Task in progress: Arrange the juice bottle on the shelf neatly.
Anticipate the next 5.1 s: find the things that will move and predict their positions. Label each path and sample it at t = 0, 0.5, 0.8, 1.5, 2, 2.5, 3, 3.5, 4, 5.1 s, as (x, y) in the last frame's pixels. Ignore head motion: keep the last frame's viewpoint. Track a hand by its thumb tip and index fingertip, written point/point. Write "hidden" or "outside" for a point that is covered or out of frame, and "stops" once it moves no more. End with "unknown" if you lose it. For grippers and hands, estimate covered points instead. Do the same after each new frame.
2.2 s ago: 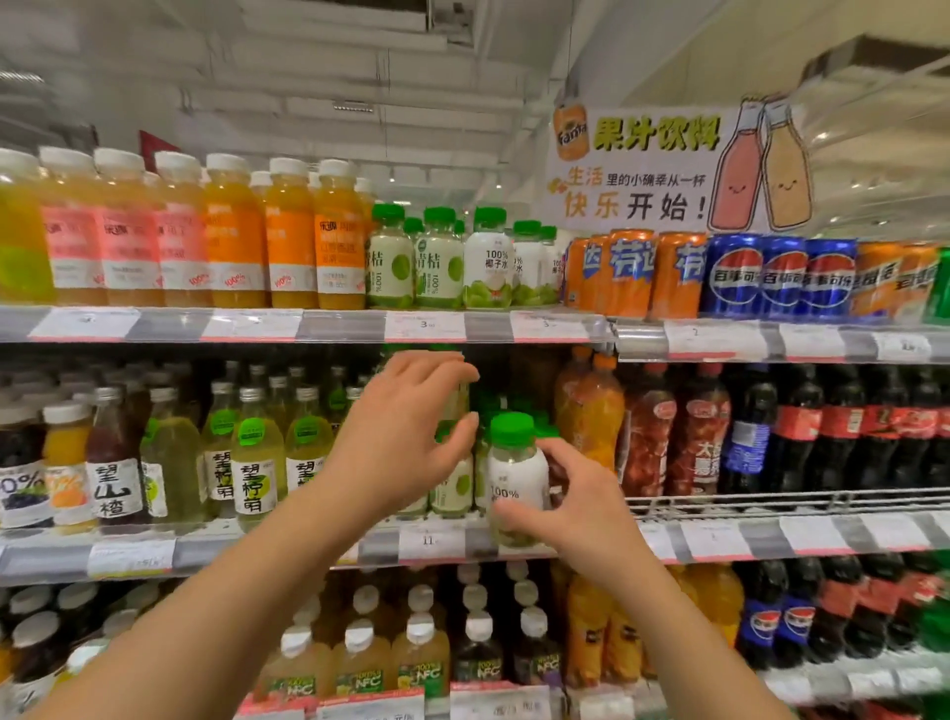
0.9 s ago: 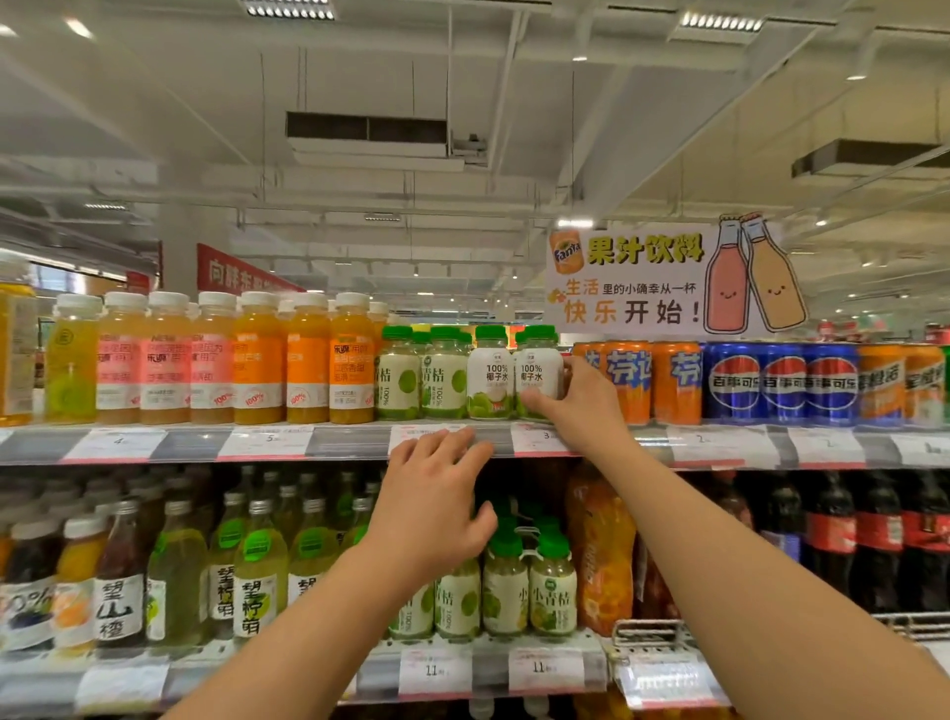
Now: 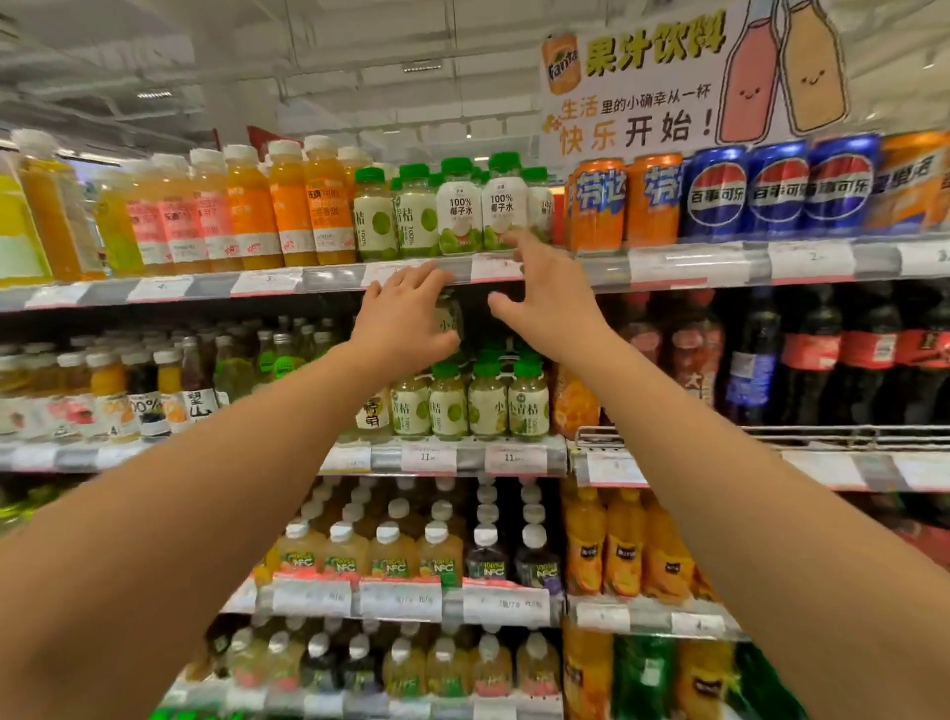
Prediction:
dark purple NFC juice bottle: (361, 668) (361, 668) (361, 668) (361, 668) (361, 668) (361, 668) (369, 665) (345, 668) (296, 686) (317, 704)
peach NFC juice bottle: (493, 667) (493, 667) (493, 667) (493, 667) (493, 667) (493, 667) (486, 671) (448, 677) (354, 667) (358, 659)
left hand: (457, 334)/(451, 274) (358, 431)/(376, 400) (170, 576)/(211, 533) (98, 676)/(141, 638) (248, 662)/(266, 642) (326, 680)/(339, 658) (356, 666)/(352, 663) (333, 674)/(340, 649) (288, 689)/(293, 665) (317, 699)/(324, 649)
right hand: (490, 296)/(506, 233) (404, 445)/(419, 402) (246, 579)/(276, 529) (281, 677)/(299, 647) (405, 673)/(415, 659) (455, 676)/(468, 655) (481, 668)/(490, 655) (442, 686)/(451, 661) (352, 664)/(363, 648) outside/(330, 679)

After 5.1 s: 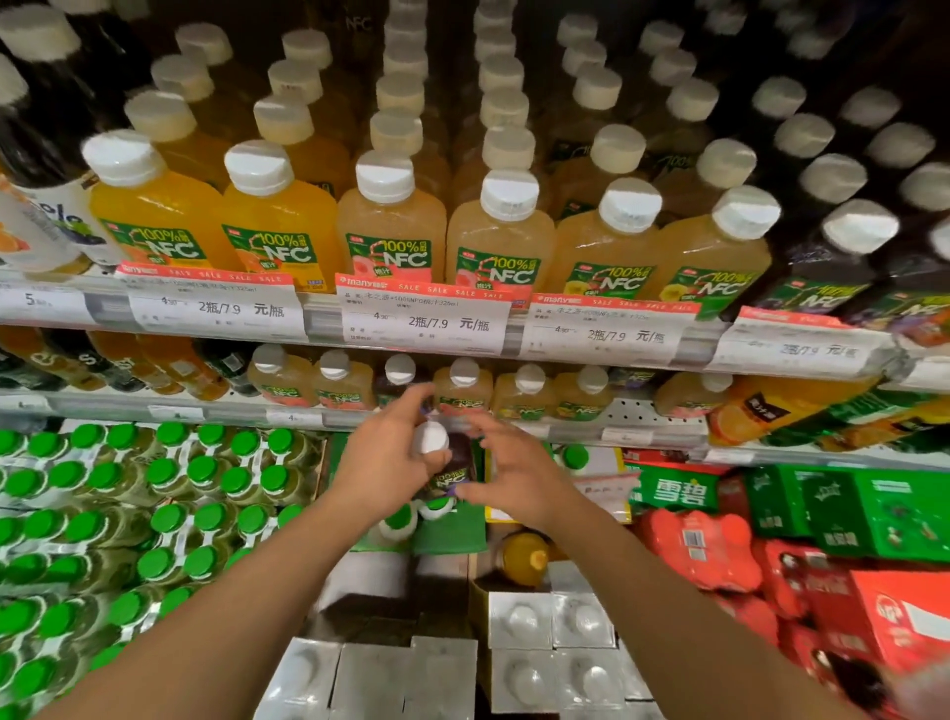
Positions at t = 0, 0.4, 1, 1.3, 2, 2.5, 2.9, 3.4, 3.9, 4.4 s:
dark purple NFC juice bottle: (445, 457) (551, 447) (645, 403) (637, 398) (632, 397) (640, 394) stops
dark purple NFC juice bottle: (398, 380) (398, 380) (398, 380) (398, 380) (398, 380) (416, 390) (413, 389) (405, 388) (401, 407) (362, 445)
peach NFC juice bottle: (693, 395) (693, 395) (693, 395) (693, 395) (690, 394) (688, 394) (689, 407) (670, 446) (605, 438) (447, 418)
left hand: (449, 456)/(439, 390) (537, 443)/(528, 400) (424, 416)/(423, 369) (406, 410)/(409, 374) (402, 401)/(415, 377) (405, 400)/(414, 375) (401, 396)/(412, 371) (403, 394)/(400, 379) (406, 422)/(404, 378) (352, 461)/(348, 409)
right hand: (453, 492)/(452, 424) (544, 475)/(557, 426) (657, 428)/(663, 394) (652, 408)/(655, 385) (640, 398)/(650, 364) (687, 380)/(694, 365) (717, 416)/(713, 394) (683, 452)/(699, 424) (610, 449)/(625, 416) (443, 426)/(452, 398)

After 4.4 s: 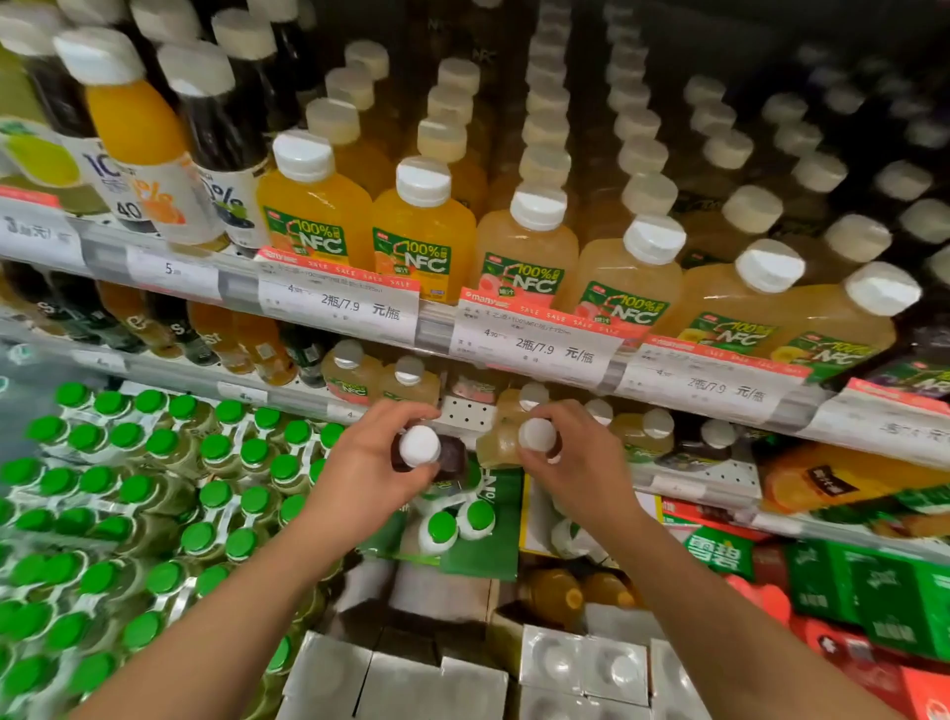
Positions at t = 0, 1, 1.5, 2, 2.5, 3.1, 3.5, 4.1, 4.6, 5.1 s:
dark purple NFC juice bottle: (430, 454) (372, 472) (443, 477) (589, 504) (790, 511) (771, 474) (765, 465) stops
peach NFC juice bottle: (517, 441) (462, 401) (470, 404) stops
left hand: (432, 469)/(439, 418) (387, 490)/(385, 447) (451, 490)/(450, 451) (592, 521)/(602, 469) (695, 484)/(708, 452) (720, 492)/(734, 449) (714, 492)/(726, 457) (723, 475)/(737, 449) (719, 448)/(709, 440) (718, 446)/(717, 429)
right hand: (520, 448)/(531, 422) (466, 394)/(478, 396) (471, 508)/(464, 461) (557, 535)/(574, 476) (765, 532)/(797, 498) (769, 498)/(784, 467) (774, 481)/(779, 444) (776, 467)/(789, 441) (770, 455)/(789, 444) (766, 462)/(781, 438)

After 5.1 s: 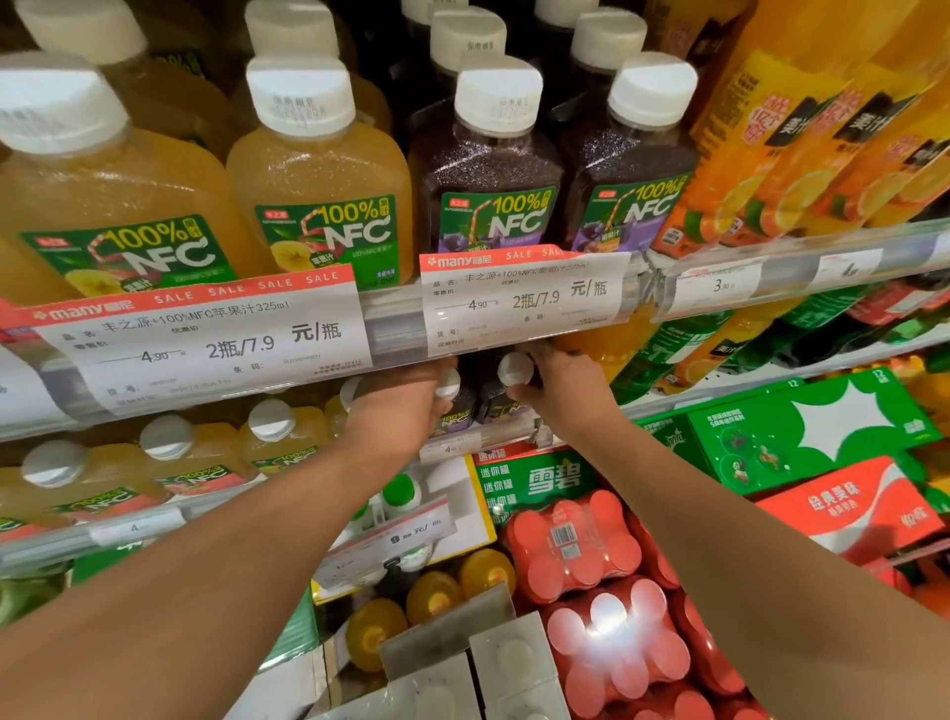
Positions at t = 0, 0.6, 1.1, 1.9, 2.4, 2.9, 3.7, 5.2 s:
left hand: (441, 390)/(441, 369) (457, 413)/(456, 366) (466, 477)/(475, 433) unknown
right hand: (509, 382)/(518, 347) (508, 397)/(520, 347) (513, 511)/(507, 459) unknown

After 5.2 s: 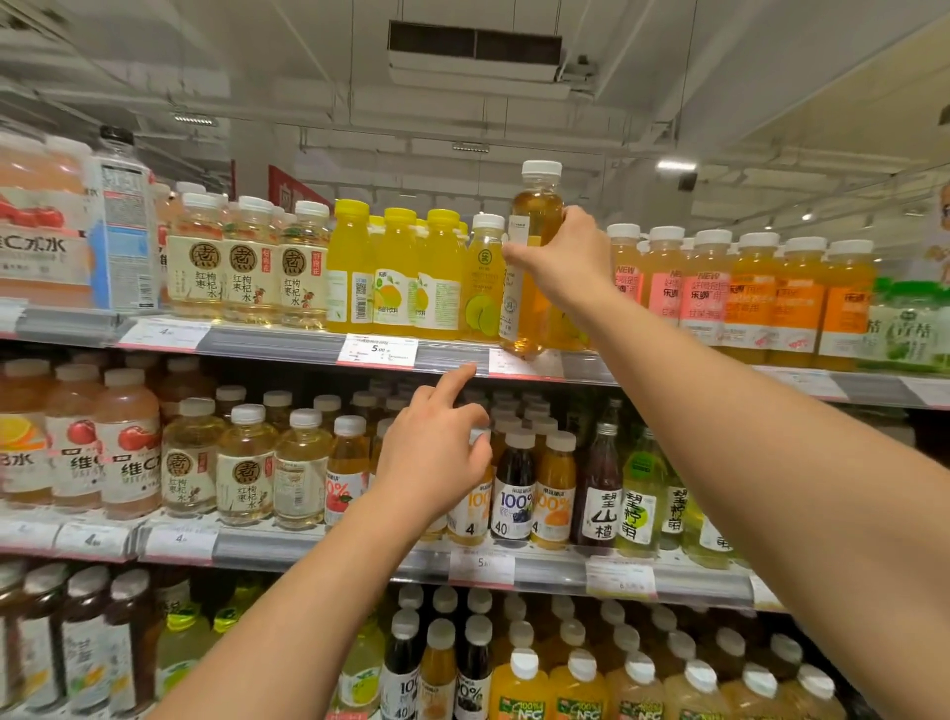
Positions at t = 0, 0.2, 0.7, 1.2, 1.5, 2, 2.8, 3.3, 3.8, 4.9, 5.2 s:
tall amber drink bottle with white cap: (530, 260) (537, 271) (558, 447) outside outside outside outside outside outside outside outside
left hand: (489, 430)/(489, 420) (499, 432)/(497, 421) (461, 593)/(449, 565) outside outside outside outside outside outside outside outside
right hand: (500, 245)/(544, 232) (508, 266)/(547, 242) (528, 441)/(565, 389) outside/(371, 648) outside outside outside outside outside outside outside

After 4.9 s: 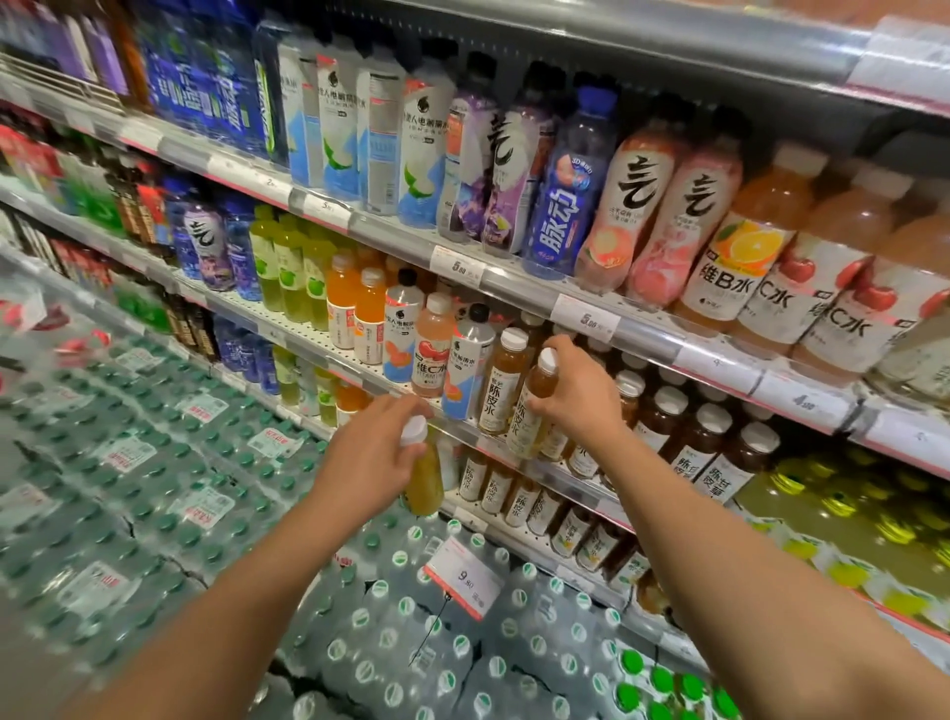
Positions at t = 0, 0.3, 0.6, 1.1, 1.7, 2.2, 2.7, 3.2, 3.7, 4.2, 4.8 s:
yellow juice bottle with white cap: (420, 468) (427, 476) (434, 478) (442, 490) (457, 483) (598, 518) outside outside outside outside hidden
left hand: (425, 443)/(430, 412) (432, 451)/(437, 417) (439, 454)/(444, 422) (449, 465)/(455, 431) (468, 456)/(471, 423) (637, 476)/(640, 429) outside outside outside outside outside
right hand: (522, 403)/(546, 351) (521, 396)/(546, 351) (524, 397)/(544, 344) (535, 391)/(550, 354) (543, 402)/(554, 359) (614, 541)/(627, 469) outside outside outside outside unknown

